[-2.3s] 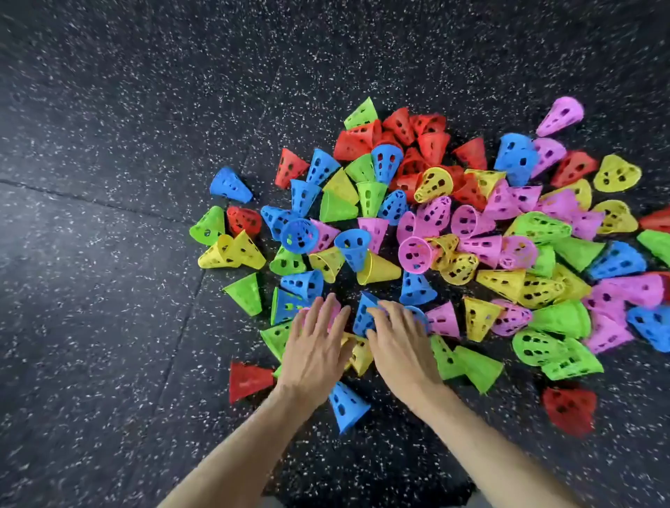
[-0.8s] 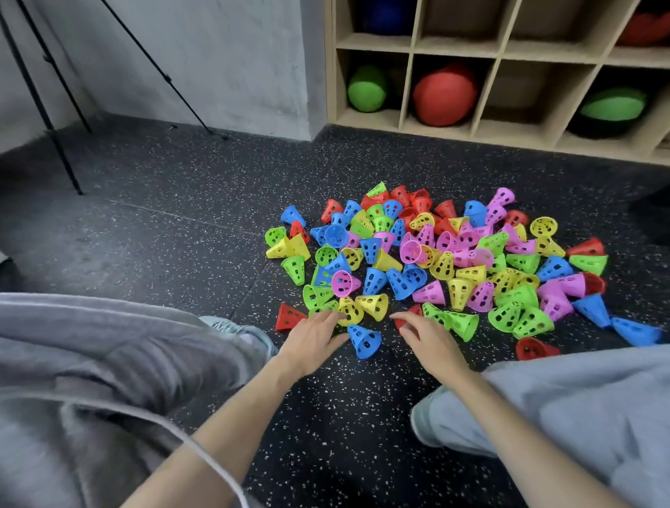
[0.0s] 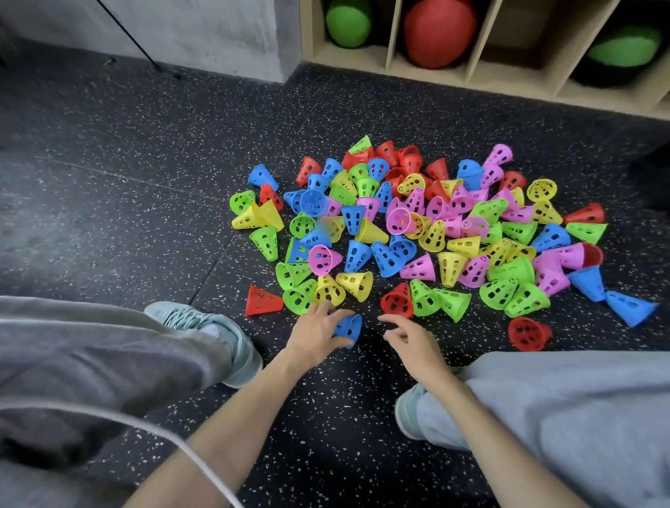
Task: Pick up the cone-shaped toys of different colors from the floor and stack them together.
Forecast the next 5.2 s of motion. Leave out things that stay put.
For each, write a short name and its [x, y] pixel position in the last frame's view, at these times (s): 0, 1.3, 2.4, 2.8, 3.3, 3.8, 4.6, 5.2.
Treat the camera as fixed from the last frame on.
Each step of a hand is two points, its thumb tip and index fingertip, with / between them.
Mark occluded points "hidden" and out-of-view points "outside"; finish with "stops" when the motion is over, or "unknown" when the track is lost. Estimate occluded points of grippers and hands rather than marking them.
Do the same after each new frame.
blue perforated cone: [349, 329] [373, 290] [334, 272] [337, 279] [349, 286] [350, 301] [363, 302] [367, 300]
red perforated cone: [397, 301] [397, 301] [397, 301] [397, 301] [398, 305] [396, 310] [387, 296] [386, 291]
left hand: [353, 340]/[349, 308] [390, 301]/[369, 265] [350, 274]/[331, 251] [353, 286]/[334, 258] [365, 294]/[347, 264] [365, 311]/[349, 280] [381, 312]/[366, 276] [386, 308]/[382, 273]
right hand: [389, 332]/[377, 317] [394, 313]/[388, 295] [391, 275]/[391, 259] [401, 302]/[391, 283] [413, 300]/[405, 289] [411, 305]/[406, 298] [402, 301]/[396, 291] [401, 297]/[392, 291]

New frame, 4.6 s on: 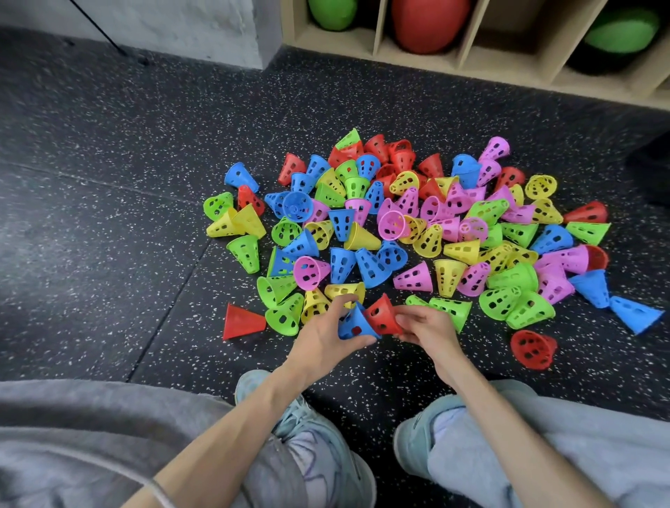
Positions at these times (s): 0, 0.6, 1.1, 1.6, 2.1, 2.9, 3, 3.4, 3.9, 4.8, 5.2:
blue perforated cone: [355, 324] [361, 324] [360, 323] [349, 320] [352, 329] [356, 339] [360, 340] [344, 339] [301, 301] [306, 291] [321, 293]
red perforated cone: [382, 316] [381, 313] [372, 317] [360, 315] [362, 324] hidden hidden hidden hidden hidden hidden
green perforated cone: [417, 303] [417, 303] [417, 303] [417, 303] [417, 319] [375, 331] [376, 333] [359, 332] [326, 291] [329, 284] [345, 278]
red perforated cone: [242, 323] [242, 323] [242, 323] [242, 323] [242, 323] [242, 323] [242, 323] [242, 323] [242, 323] [251, 316] [275, 321]
left hand: [376, 337]/[358, 295] [381, 333]/[376, 292] [379, 332]/[371, 290] [368, 326]/[355, 304] [370, 336]/[361, 312] [375, 352]/[358, 305] [381, 355]/[364, 306] [365, 355]/[353, 304] [265, 299]/[260, 275] [246, 298]/[253, 295] [278, 298]/[285, 298]
right hand: [399, 320]/[391, 309] [397, 317]/[388, 312] [385, 329]/[373, 325] [428, 322]/[419, 305] [436, 327]/[429, 316] [386, 340]/[384, 325] [386, 343]/[383, 331] [362, 353]/[359, 344] [323, 303]/[326, 296] [327, 294]/[329, 286] [344, 290]/[346, 280]

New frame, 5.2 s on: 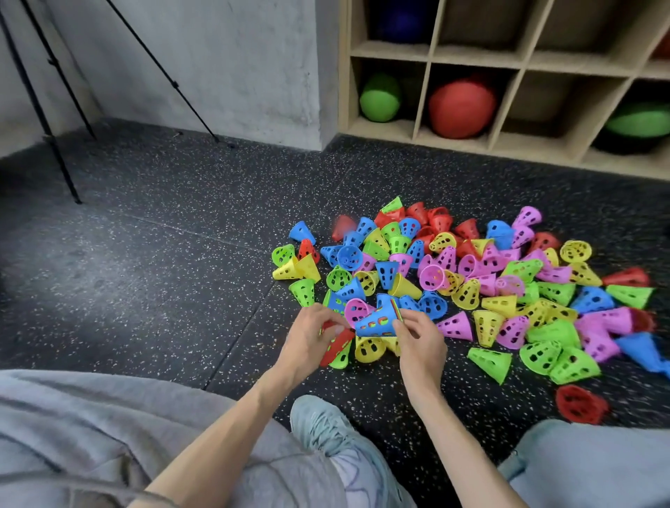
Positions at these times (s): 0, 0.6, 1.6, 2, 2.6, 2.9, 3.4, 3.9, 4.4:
blue perforated cone: [377, 322] [411, 329] [507, 326] [544, 319] hidden hidden hidden hidden hidden
green perforated cone: [396, 312] [427, 323] hidden hidden hidden hidden hidden hidden hidden
red perforated cone: [336, 345] [384, 358] [499, 337] [535, 326] [487, 343] [495, 349] [496, 352] [492, 355] [488, 358]
green perforated cone: [574, 367] [574, 367] [574, 367] [574, 367] [574, 367] [568, 370] [568, 372] [517, 350] [500, 355]
left hand: [340, 325]/[345, 326] [392, 335]/[393, 338] [508, 329]/[510, 309] [552, 329]/[551, 307] [504, 348]/[495, 332] [509, 355]/[504, 335] [509, 358]/[503, 336] [504, 361]/[503, 338] [501, 364]/[495, 334]
right hand: [396, 320]/[398, 312] [425, 336]/[425, 328] [526, 345]/[525, 336] [560, 339]/[560, 329] [575, 371]/[566, 353] [577, 367]/[566, 347] [593, 371]/[587, 356] [545, 353]/[541, 338] [520, 360]/[516, 348]

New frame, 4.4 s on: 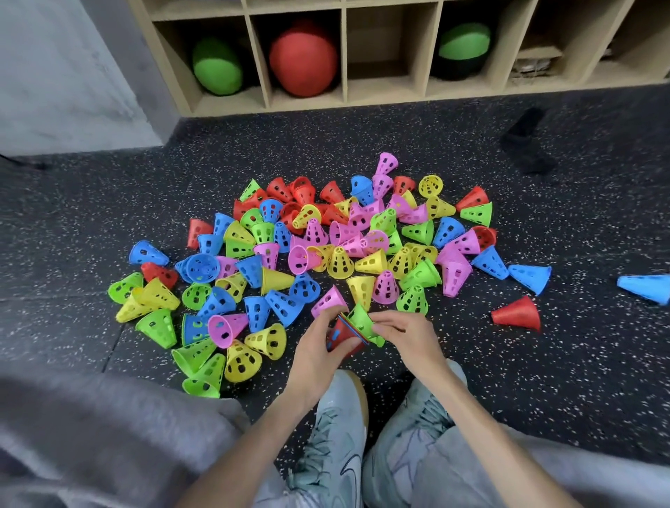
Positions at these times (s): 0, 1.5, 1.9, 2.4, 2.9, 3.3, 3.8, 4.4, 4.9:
red perforated cone: [345, 336] [383, 310] [384, 309] [377, 317] hidden hidden hidden hidden hidden
green perforated cone: [363, 324] [402, 304] [404, 304] [390, 314] [385, 316] [400, 314] [404, 312] [403, 314] [415, 311]
pink perforated cone: [330, 303] [341, 309] [338, 314] [358, 328] [366, 324] [378, 320] [381, 317] [379, 319] [390, 314]
blue perforated cone: [284, 307] [284, 307] [284, 307] [284, 307] [284, 307] [284, 307] [299, 315] [317, 325] [349, 317]
left hand: [357, 339]/[347, 309] [343, 319]/[341, 288] [338, 325]/[334, 292] [354, 335]/[350, 307] [363, 334]/[360, 309] [371, 331]/[364, 307] [330, 327]/[331, 307] [304, 318]/[302, 304] [328, 312]/[321, 303]
right hand: [374, 327]/[367, 316] [401, 316]/[404, 298] [401, 315]/[405, 298] [387, 329]/[390, 308] [380, 332]/[383, 311] [394, 327]/[400, 308] [397, 324]/[403, 305] [395, 327]/[401, 307] [405, 320]/[417, 305]

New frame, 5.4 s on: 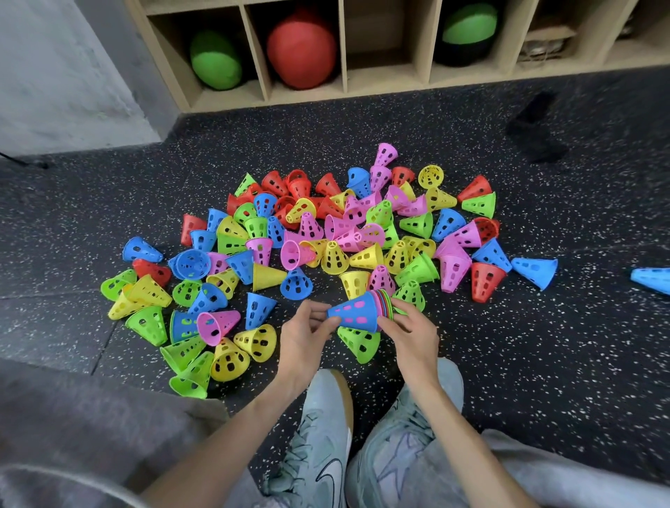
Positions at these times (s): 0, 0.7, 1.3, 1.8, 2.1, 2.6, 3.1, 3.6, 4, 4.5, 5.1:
green perforated cone: [386, 305] [383, 304] [361, 317] [359, 314] [357, 315] [359, 320] hidden hidden hidden hidden hidden
blue perforated cone: [355, 312] [357, 316] [344, 329] [351, 322] [350, 324] [348, 329] [349, 331] [344, 334] [410, 323] [424, 318] [423, 318]
green perforated cone: [409, 295] [409, 295] [409, 295] [409, 295] [389, 306] [376, 289] [353, 307] [353, 316] [434, 312] [452, 311] [447, 312]
green perforated cone: [360, 344] [360, 344] [360, 344] [360, 344] [360, 344] [360, 344] [360, 344] [360, 344] [360, 344] [390, 327] [412, 322]
left hand: [334, 318]/[329, 310] [363, 330]/[343, 304] [367, 341]/[348, 303] [367, 335]/[345, 303] [367, 335]/[344, 303] [366, 340]/[345, 306] [365, 338]/[336, 301] [361, 336]/[333, 306] [375, 360]/[357, 317] [392, 344]/[382, 314] [403, 341]/[389, 309]
right hand: [380, 319]/[386, 298] [386, 321]/[381, 302] [383, 292]/[376, 287] [410, 295]/[402, 300] [384, 302]/[392, 302] [390, 294]/[393, 275] [359, 315]/[351, 308] [352, 333]/[344, 306] [422, 321]/[429, 296] [427, 324]/[436, 301] [414, 329]/[422, 304]

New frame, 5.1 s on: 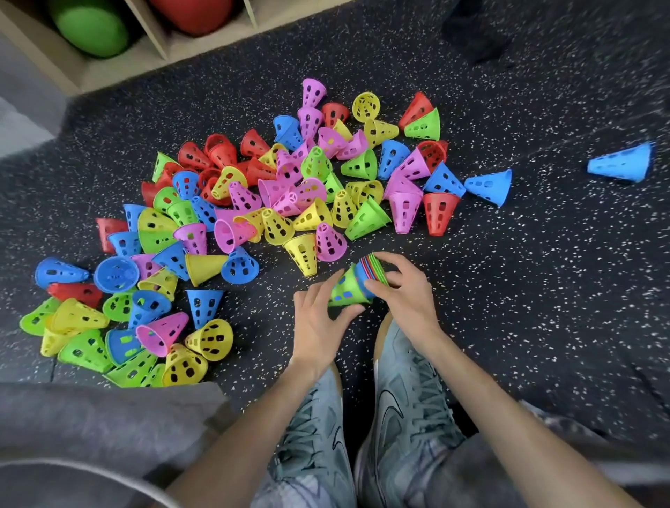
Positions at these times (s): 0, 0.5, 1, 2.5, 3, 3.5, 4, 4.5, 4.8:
green perforated cone: [378, 270] [380, 271] [394, 266] [367, 289] [346, 294] [335, 287] [349, 267] [352, 266] [346, 272]
yellow perforated cone: [303, 253] [303, 253] [305, 250] [350, 299] [355, 312] stops
red perforated cone: [440, 213] [440, 213] [440, 213] [440, 213] [440, 213] [440, 213] [440, 213] [417, 227] [364, 262]
left hand: [360, 301]/[339, 270] [352, 296]/[340, 273] [321, 256]/[296, 230] [348, 315]/[335, 284] [368, 323]/[341, 272] [366, 315]/[337, 275] [368, 316]/[338, 278] [370, 312]/[339, 275] [368, 312]/[335, 274]
right hand: [368, 286]/[371, 257] [362, 290]/[370, 255] [368, 281]/[382, 251] [368, 295]/[366, 265] [373, 299]/[355, 280] [368, 275]/[359, 271] [461, 213]/[452, 193] [431, 228]/[424, 222] [376, 253]/[369, 245]

